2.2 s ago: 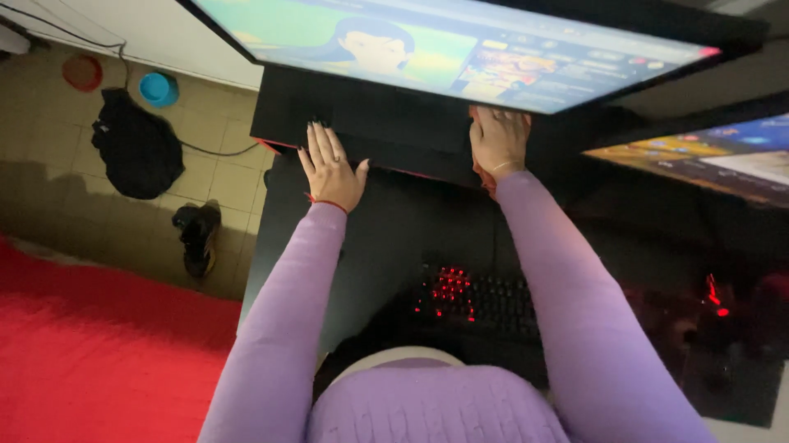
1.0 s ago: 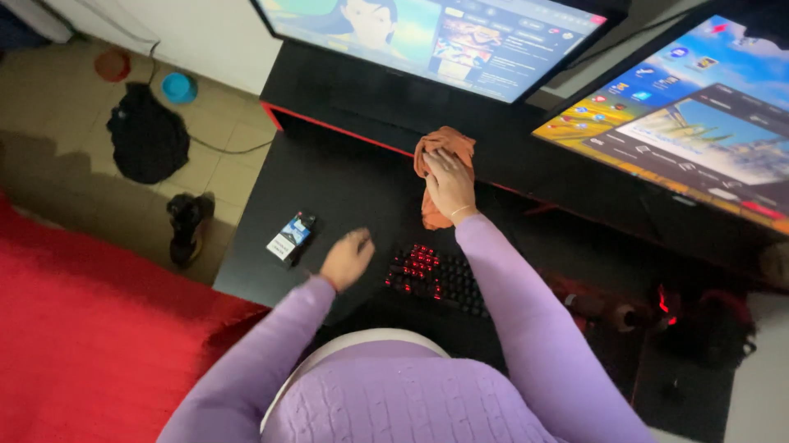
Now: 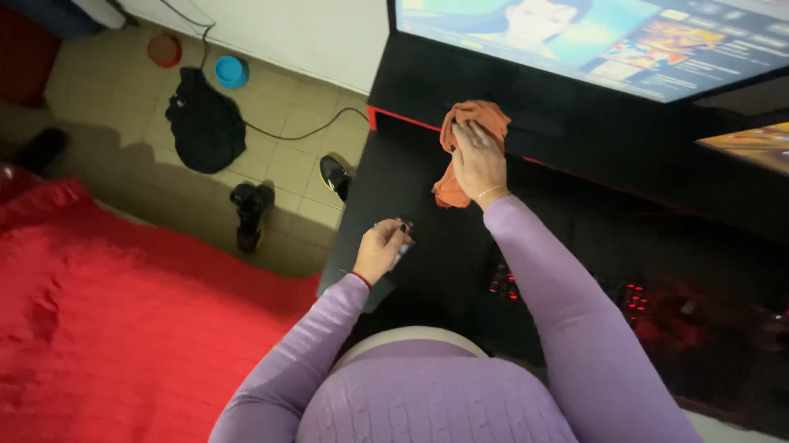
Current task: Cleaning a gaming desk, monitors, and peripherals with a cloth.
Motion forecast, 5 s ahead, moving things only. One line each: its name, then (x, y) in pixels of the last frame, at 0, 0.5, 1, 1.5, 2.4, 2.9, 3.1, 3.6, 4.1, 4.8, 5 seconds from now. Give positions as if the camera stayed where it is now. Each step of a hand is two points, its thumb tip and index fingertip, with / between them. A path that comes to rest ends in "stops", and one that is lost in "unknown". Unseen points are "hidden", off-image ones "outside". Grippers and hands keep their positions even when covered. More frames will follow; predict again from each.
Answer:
orange cleaning cloth: (471, 141) (432, 109) (437, 94) (436, 57) (407, 124) (443, 149) (496, 124) (457, 91) (445, 85) (529, 117) (528, 123)
left hand: (400, 230)/(405, 228) (375, 219)/(381, 217) (372, 218)/(377, 215) (351, 236)/(357, 233) (366, 229)/(373, 226) (369, 222)/(377, 221) (368, 221)/(375, 219) (369, 222)/(375, 222) (366, 201)/(372, 197) (425, 95)/(406, 54) (424, 101)/(409, 56)
right hand: (457, 146)/(456, 124) (405, 118)/(419, 88) (417, 75)/(440, 45) (425, 42)/(436, 7) (404, 123)/(391, 104) (471, 125)/(463, 106) (498, 115)/(501, 92) (425, 97)/(434, 58) (417, 96)/(418, 58) (501, 108)/(525, 78) (506, 104)/(533, 81)

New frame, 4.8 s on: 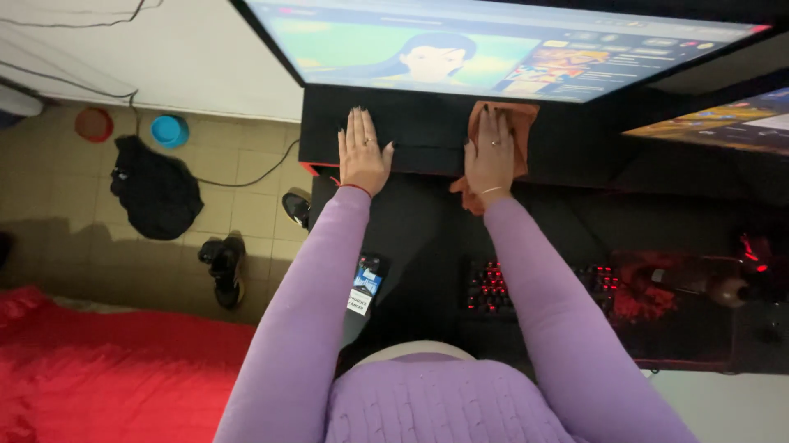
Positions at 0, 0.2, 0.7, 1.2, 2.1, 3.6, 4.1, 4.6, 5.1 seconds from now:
orange cleaning cloth: (499, 145) (500, 149) (517, 163) (583, 173) (596, 207) (656, 208) (533, 238) (477, 217) (456, 234)
blue and white cigarette pack: (364, 292) (364, 292) (364, 292) (364, 292) (364, 292) (364, 292) (364, 292) (399, 295) (397, 302)
black remote control: (371, 271) (371, 271) (371, 271) (371, 271) (371, 271) (371, 271) (371, 271) (397, 265) (410, 282)
left hand: (391, 144)/(363, 110) (392, 150)/(366, 111) (392, 154)/(371, 113) (403, 169)/(374, 135) (556, 213)/(556, 176) (546, 217)/(568, 179) (428, 283)/(428, 269) (404, 301)/(381, 269) (397, 306)/(392, 276)
right hand: (469, 141)/(486, 107) (473, 135)/(495, 107) (490, 183)/(496, 151) (564, 158)/(588, 131) (616, 200)/(611, 182) (643, 219)/(640, 197) (561, 209)/(554, 198) (447, 217)/(456, 187) (426, 242)/(427, 214)

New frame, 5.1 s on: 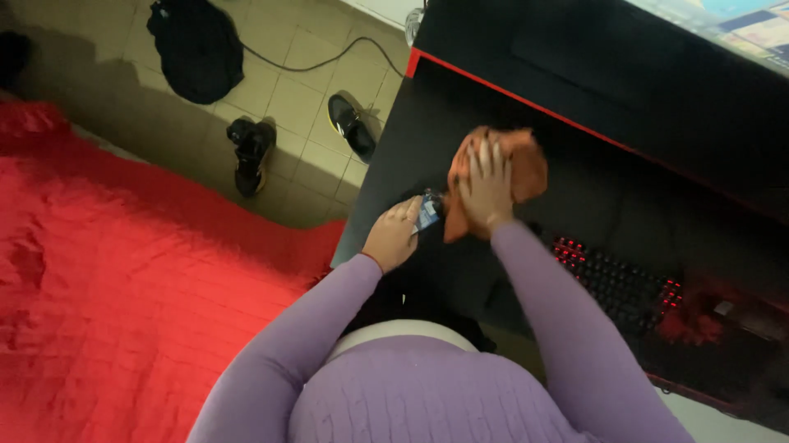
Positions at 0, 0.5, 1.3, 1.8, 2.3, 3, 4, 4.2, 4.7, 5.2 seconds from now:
orange cleaning cloth: (497, 175) (482, 209) (477, 215) (493, 148) (446, 89) (464, 78) (593, 135) (549, 132) (414, 205) (516, 123)
blue and white cigarette pack: (424, 214) (414, 205) (416, 205) (414, 204) (410, 202) (410, 203) (442, 216) (430, 206) (377, 181) (370, 186)
black remote control: (433, 209) (425, 209) (428, 198) (427, 195) (423, 192) (424, 192) (457, 209) (444, 194) (389, 167) (380, 171)
left hand: (412, 229)/(418, 195) (409, 225)/(401, 184) (429, 225)/(404, 185) (424, 219)/(404, 180) (421, 212)/(400, 176) (422, 213)/(402, 180) (455, 230)/(440, 192) (447, 220)/(429, 183) (399, 192)/(372, 160) (385, 198)/(358, 167)
right hand: (462, 174)/(473, 144) (451, 212)/(461, 182) (449, 221)/(456, 189) (463, 148)/(470, 117) (453, 46)/(458, 24) (480, 45)/(495, 31) (588, 105)/(617, 101) (533, 107)/(566, 96) (387, 220)/(387, 193) (489, 120)/(507, 92)

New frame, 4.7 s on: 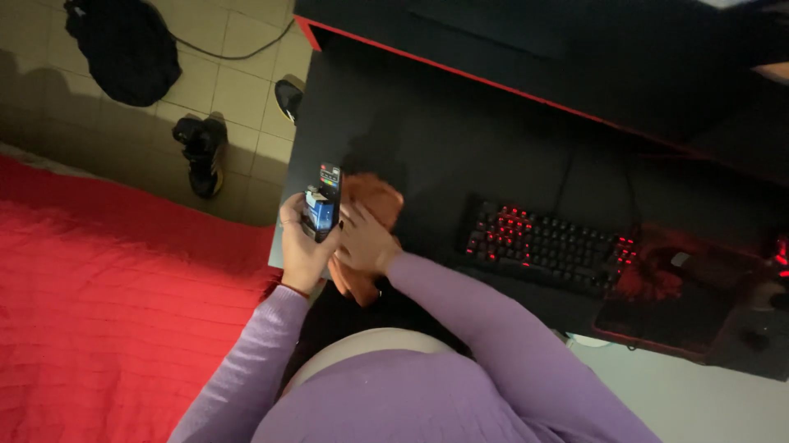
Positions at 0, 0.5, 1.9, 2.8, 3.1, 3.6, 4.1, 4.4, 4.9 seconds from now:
orange cleaning cloth: (366, 228) (466, 131) (465, 147) (412, 203) (416, 202) (371, 268) (491, 155) (503, 134) (386, 150)
blue and white cigarette pack: (318, 212) (315, 217) (298, 225) (302, 202) (301, 200) (307, 197) (306, 192) (297, 178) (297, 178)
black remote control: (329, 194) (310, 201) (292, 219) (318, 198) (316, 196) (324, 198) (330, 187) (392, 170) (392, 170)
left hand: (340, 227)/(304, 195) (327, 234)/(291, 203) (309, 245)/(276, 213) (315, 226)/(290, 193) (315, 223)/(290, 192) (325, 225)/(289, 191) (329, 230)/(290, 199) (328, 227)/(295, 197) (317, 241)/(286, 216)
right hand: (337, 249)/(334, 218) (436, 129)/(452, 96) (430, 138)/(455, 108) (383, 209)/(393, 177) (385, 204)/(400, 172) (359, 284)/(339, 263) (512, 130)/(525, 116) (512, 112)/(525, 90) (400, 129)/(393, 116)

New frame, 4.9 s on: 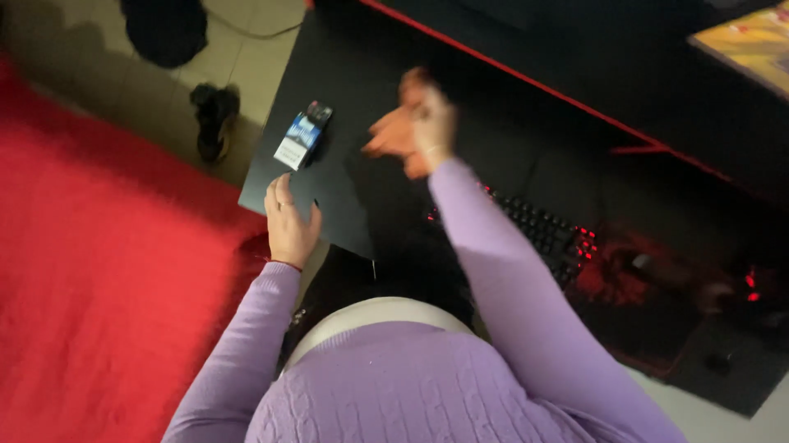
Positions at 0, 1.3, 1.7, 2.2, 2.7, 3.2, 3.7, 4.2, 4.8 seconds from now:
orange cleaning cloth: (401, 126) (363, 197) (411, 243) (448, 255) (479, 172) (418, 244) (437, 254) (430, 252) (436, 200)
blue and white cigarette pack: (298, 140) (298, 140) (298, 140) (396, 148) (405, 160) (401, 165) (425, 181) (417, 173) (384, 160)
black remote control: (312, 127) (312, 127) (312, 127) (312, 127) (312, 127) (312, 127) (388, 137) (367, 131) (367, 131)
left hand: (313, 207)/(286, 175) (286, 225)/(267, 194) (357, 194)/(336, 159) (392, 172)/(384, 133) (403, 187)/(399, 147) (410, 194)/(401, 148) (405, 183)/(392, 154) (421, 193)/(410, 152) (369, 168)/(376, 147)
right hand: (419, 107)/(413, 92) (353, 203)/(336, 178) (402, 247)/(395, 221) (433, 256)/(440, 229) (457, 173)/(480, 146) (399, 244)/(404, 215) (421, 253)/(425, 224) (414, 253)/(420, 223) (421, 201)/(435, 166)

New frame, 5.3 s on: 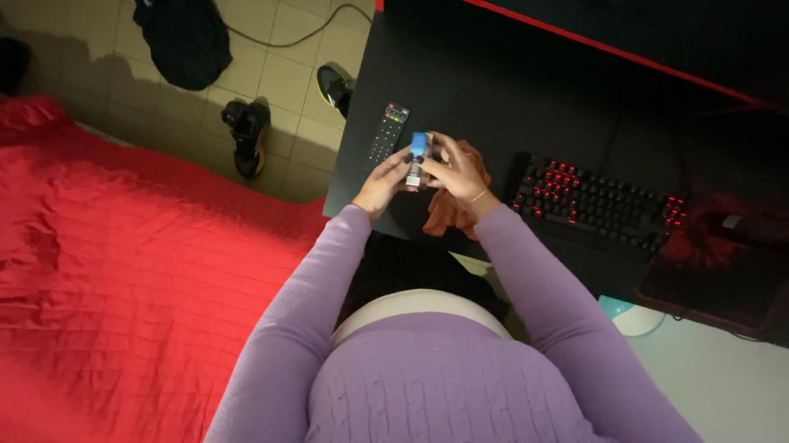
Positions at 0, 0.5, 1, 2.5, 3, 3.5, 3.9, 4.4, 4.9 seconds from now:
orange cleaning cloth: (455, 197) (455, 197) (455, 197) (511, 97) (412, 196) (415, 223) (465, 275) (604, 304) (587, 344)
blue and white cigarette pack: (418, 159) (440, 127) (435, 96) (443, 97) stops
black remote control: (387, 134) (388, 130) (390, 125) (411, 105) stops
left hand: (407, 161)/(417, 145) (392, 150)/(368, 117) (391, 149)/(373, 121) (375, 176)/(356, 148) (361, 206)/(353, 185) (364, 210)/(362, 186) (371, 206)/(375, 181) (387, 228)/(387, 207) (522, 292)/(525, 270)
right hand: (424, 159)/(429, 134) (432, 131)/(456, 104) (423, 101)/(454, 83) (481, 111)/(501, 82) (395, 213)/(392, 188) (403, 241)/(400, 217) (448, 279)/(443, 264) (606, 298)/(628, 291) (584, 345)/(572, 328)

